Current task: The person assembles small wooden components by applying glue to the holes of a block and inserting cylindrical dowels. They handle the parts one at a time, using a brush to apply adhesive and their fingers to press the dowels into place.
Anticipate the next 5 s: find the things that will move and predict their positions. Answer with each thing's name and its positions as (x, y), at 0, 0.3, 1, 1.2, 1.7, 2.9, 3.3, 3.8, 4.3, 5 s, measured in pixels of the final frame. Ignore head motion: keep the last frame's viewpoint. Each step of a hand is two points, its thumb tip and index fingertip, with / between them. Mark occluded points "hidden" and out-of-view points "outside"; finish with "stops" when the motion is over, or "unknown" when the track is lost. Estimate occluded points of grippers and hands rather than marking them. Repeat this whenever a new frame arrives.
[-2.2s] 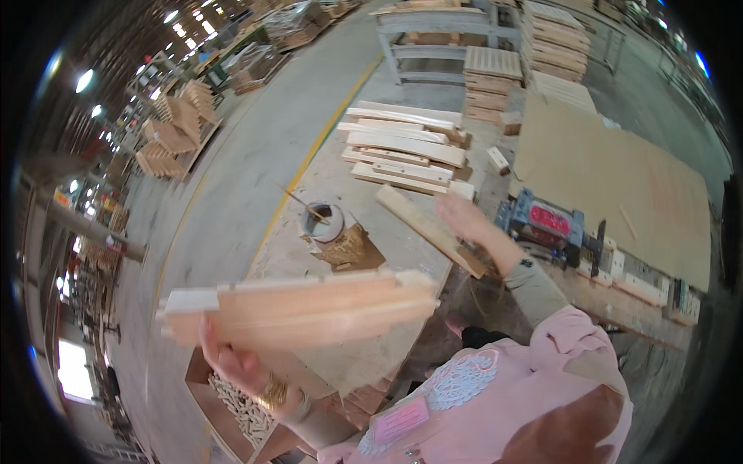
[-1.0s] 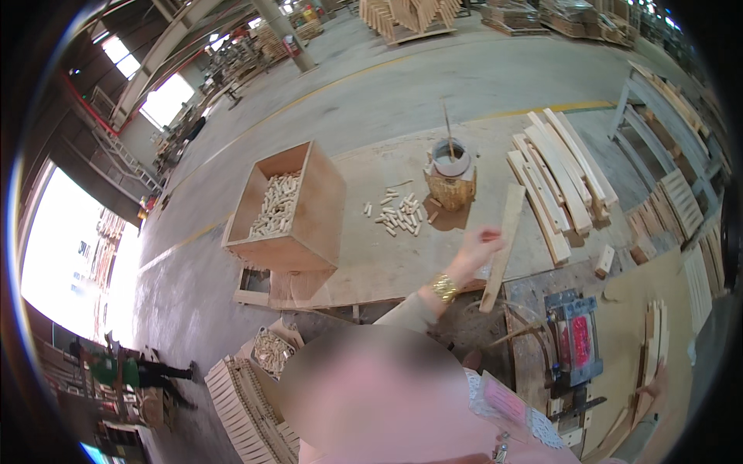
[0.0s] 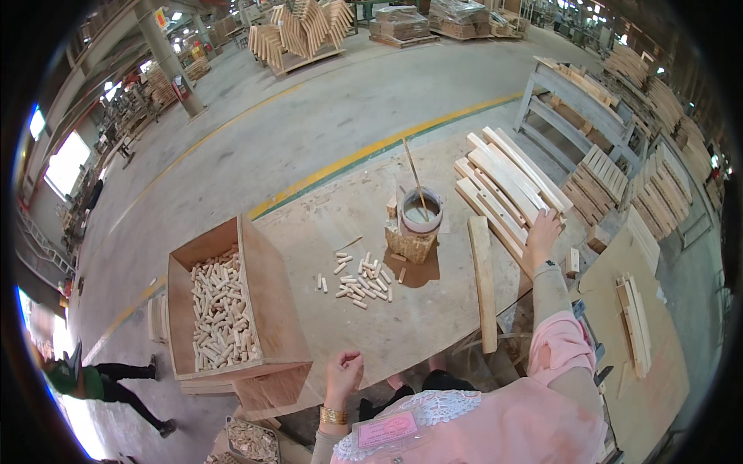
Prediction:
pair of curved wooden rails: (509, 186) (513, 193) (496, 203) (498, 202) (542, 229) (320, 356) (312, 339) (347, 339) (342, 332) (356, 316)
left hand: (360, 358)/(358, 354) (382, 339)/(381, 335) (495, 253)/(488, 249) (487, 234)/(486, 240) (498, 223)/(504, 222) (282, 336)/(310, 299) (287, 331)/(304, 297) (360, 335)/(303, 271) (347, 321)/(300, 285) (373, 320)/(315, 290)
right hand: (533, 227)/(544, 213) (540, 227)/(551, 216) (511, 252)/(520, 231) (513, 252)/(519, 233) (544, 290)/(535, 276) (387, 357)/(380, 361) (371, 379)/(381, 308) (359, 345)/(343, 279) (345, 344)/(331, 263) (405, 165)/(418, 153)

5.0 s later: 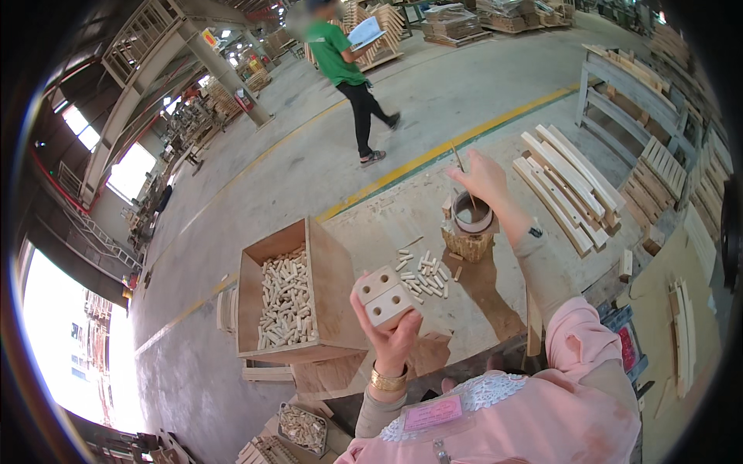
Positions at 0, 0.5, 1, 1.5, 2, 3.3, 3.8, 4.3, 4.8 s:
pair of curved wooden rails: (387, 299) (397, 287) (405, 283) (418, 276) (425, 278) (422, 283) (422, 281) (416, 283) (413, 282)
thin wooden glue brush: (463, 177) (464, 180) (495, 191) (510, 183) (461, 160) (375, 211) (393, 174) (466, 184) (482, 180)
left hand: (415, 310)/(365, 281) (427, 297)/(374, 271) (435, 292)/(385, 266) (442, 283)/(396, 258) (457, 288)/(409, 259) (455, 290)/(409, 265) (455, 290)/(409, 263) (442, 294)/(377, 262) (440, 293)/(377, 266)
right hand: (454, 168)/(467, 156) (458, 171)/(464, 178) (497, 179)/(494, 189) (517, 171)/(515, 181) (441, 160)/(445, 177) (364, 241)/(379, 234) (366, 203)/(385, 199) (458, 181)/(466, 184) (476, 173)/(477, 184)

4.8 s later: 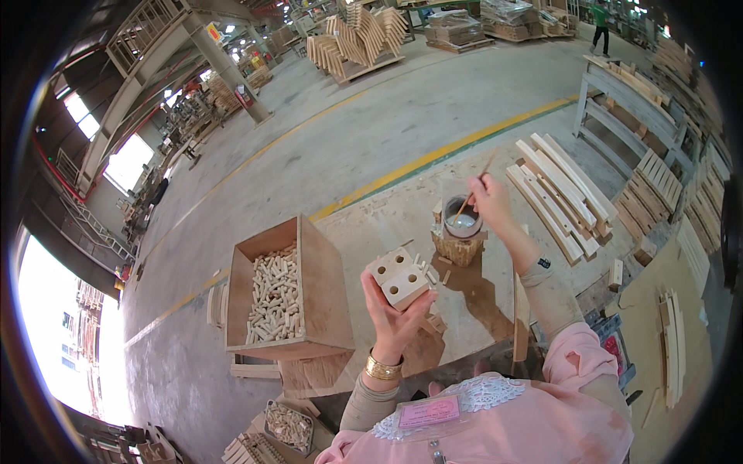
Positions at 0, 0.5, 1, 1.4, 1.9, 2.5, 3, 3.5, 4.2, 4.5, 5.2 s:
pair of curved wooden rails: (402, 282) (409, 278) (409, 280) (408, 278) (405, 281) (409, 278) (418, 277) (417, 278) (371, 303) (340, 315) (343, 312)
thin wooden glue brush: (476, 186) (474, 171) (427, 206) (469, 142) (467, 185) (490, 164) (444, 198) (412, 204) (459, 187) stops
left hand: (428, 294)/(367, 264) (443, 289)/(398, 262) (443, 290)/(399, 264) (443, 288)/(397, 262) (432, 292)/(371, 257) (435, 286)/(389, 257) (451, 287)/(406, 258) (452, 285)/(405, 259) (383, 305)/(336, 286) (361, 324)/(314, 306) (379, 323)/(313, 295)
right hand: (470, 178)/(471, 189) (464, 155)/(464, 174) (402, 237)/(419, 230) (435, 152)/(451, 169) (460, 180)/(465, 186) (496, 145)/(489, 160) (414, 221)/(424, 223) (386, 239)/(401, 237) (471, 170)/(481, 172) (423, 258)/(422, 256) (397, 255)/(396, 252)

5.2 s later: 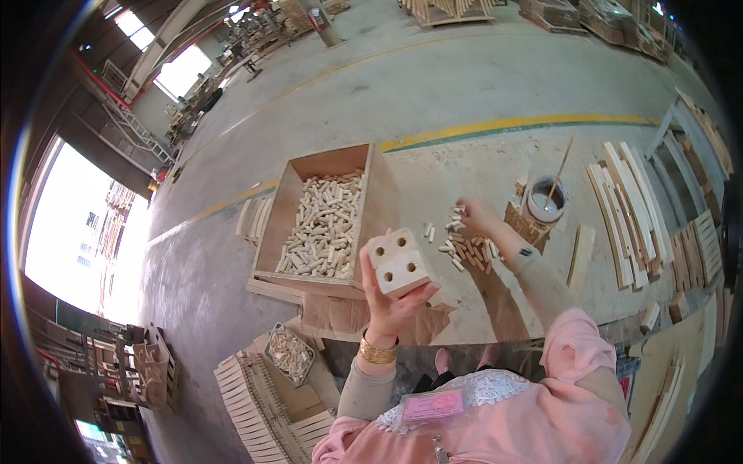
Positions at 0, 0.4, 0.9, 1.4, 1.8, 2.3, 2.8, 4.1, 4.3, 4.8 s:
pair of curved wooden rails: (401, 267) (411, 260) (409, 260) (391, 264) (399, 264) (424, 252) (418, 264) (424, 257) (435, 253) (418, 255)
long wooden striking stick: (579, 269) (579, 269) (579, 269) (579, 269) (579, 269) (579, 269) (579, 269) (635, 197) (432, 313) (153, 357)
small wooden dowel: (460, 210) (405, 225) (401, 232) (384, 228) (397, 230) (426, 213) hidden (422, 210) (437, 209) (414, 217)
small wooden dowel: hidden hidden hidden hidden hidden (378, 212) hidden (401, 217) (415, 216) (394, 223)
left hand: (436, 289)/(371, 240) (447, 275)/(402, 236) (443, 272)/(400, 238) (424, 277)/(384, 244) (437, 280)/(389, 242) (455, 270)/(413, 224) (451, 269)/(405, 230) (453, 261)/(416, 229) (457, 259)/(421, 229) (450, 263)/(412, 232)
right hand: (459, 215)/(458, 212) (414, 223)/(410, 210) (415, 225)/(408, 219) (424, 188)/(412, 171) (450, 225)/(445, 223) (391, 203)/(389, 204) (401, 241)/(403, 238) (619, 280)/(631, 233) (564, 303)/(572, 223) (523, 305)/(507, 200)

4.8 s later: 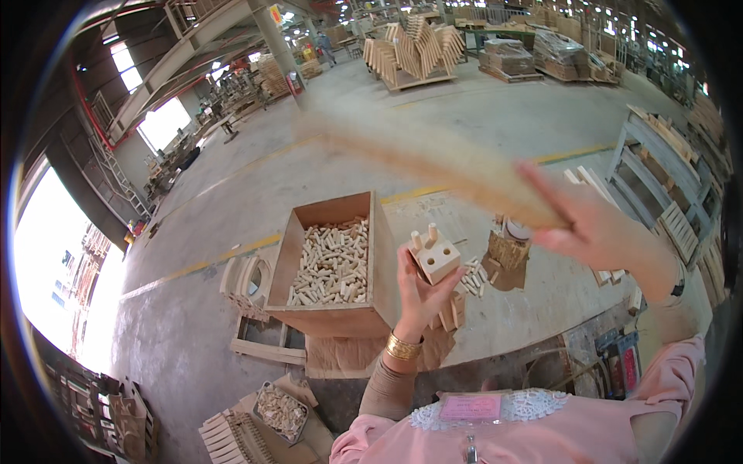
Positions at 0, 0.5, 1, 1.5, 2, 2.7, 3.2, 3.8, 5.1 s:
pair of curved wooden rails: (438, 263) (441, 266) (422, 272) (411, 276) (410, 278) (432, 261) (415, 265) (419, 265) (436, 252)
long wooden striking stick: (435, 165) (482, 200) (591, 245) (570, 242) stops
small wooden dowel: (433, 232) (415, 231) (398, 230) (386, 243) (393, 250) (424, 228) (401, 234) (407, 234) (428, 218)
small wooden dowel: (417, 239) (419, 239) (384, 241) (372, 255) (378, 262) (410, 237) (385, 246) (392, 245) (413, 227)
small wooden dowel: hidden hidden hidden hidden hidden (442, 237) (407, 246) (414, 248) (438, 226)
small wooden dowel: hidden hidden hidden hidden hidden hidden hidden (442, 244) (421, 237)
left hand: (464, 267)/(431, 245) (462, 269)/(432, 240) (435, 269)/(405, 244) (428, 283)/(390, 252) (434, 287)/(397, 259) (458, 265)/(426, 239) (442, 272)/(408, 244) (443, 273)/(411, 249) (458, 259)/(429, 234)
right hand: (535, 260)/(511, 192) (535, 260)/(510, 205) (579, 276)/(592, 251) (464, 280)/(463, 278) (443, 269)/(444, 267) (450, 232)/(442, 224) (450, 234)/(442, 226) (444, 244)/(442, 241) (517, 195)/(518, 163)

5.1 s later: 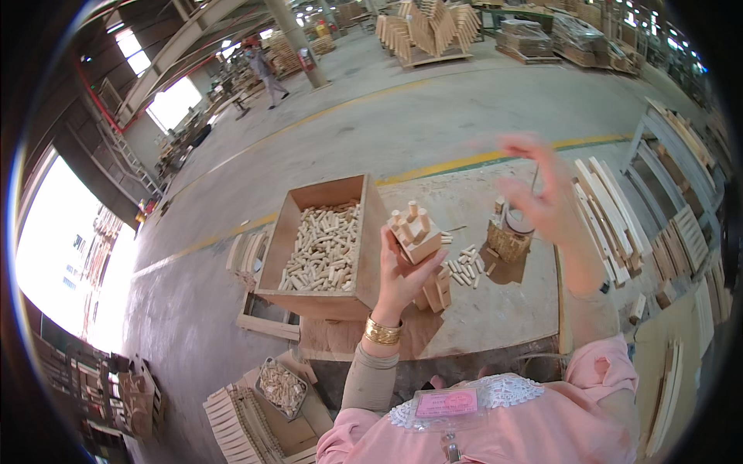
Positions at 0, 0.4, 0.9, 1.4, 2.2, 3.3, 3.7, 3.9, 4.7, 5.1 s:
pair of curved wooden rails: (420, 246) (422, 250) (428, 246) (428, 252) (424, 246) (479, 259) (524, 273) (512, 262) (466, 251) (490, 236)
long wooden striking stick: (565, 319) (563, 284) (584, 133) (458, 220) (440, 199) (590, 257) (590, 257) (590, 257) hidden hidden
thin wooden glue brush: (533, 183) (533, 183) (533, 183) (533, 183) (533, 183) (533, 183) (533, 183) (533, 183) (529, 184) (548, 198)
left hand: (444, 255)/(414, 226) (441, 251)/(413, 218) (448, 249)/(422, 220) (448, 246)/(417, 217) (448, 251)/(417, 222) (333, 239)/(355, 206) (444, 321)/(443, 302) (499, 305)/(484, 243) (493, 279)/(471, 222) (510, 257)/(487, 208)
right hand: (511, 192)/(513, 155) (559, 311)/(576, 304) (602, 272)/(614, 218) (537, 281)/(550, 229) (524, 262)/(540, 226) (573, 300)/(596, 256) (523, 277)/(518, 222) (499, 274)/(493, 220) (528, 174)/(531, 182) (550, 188)/(546, 195)

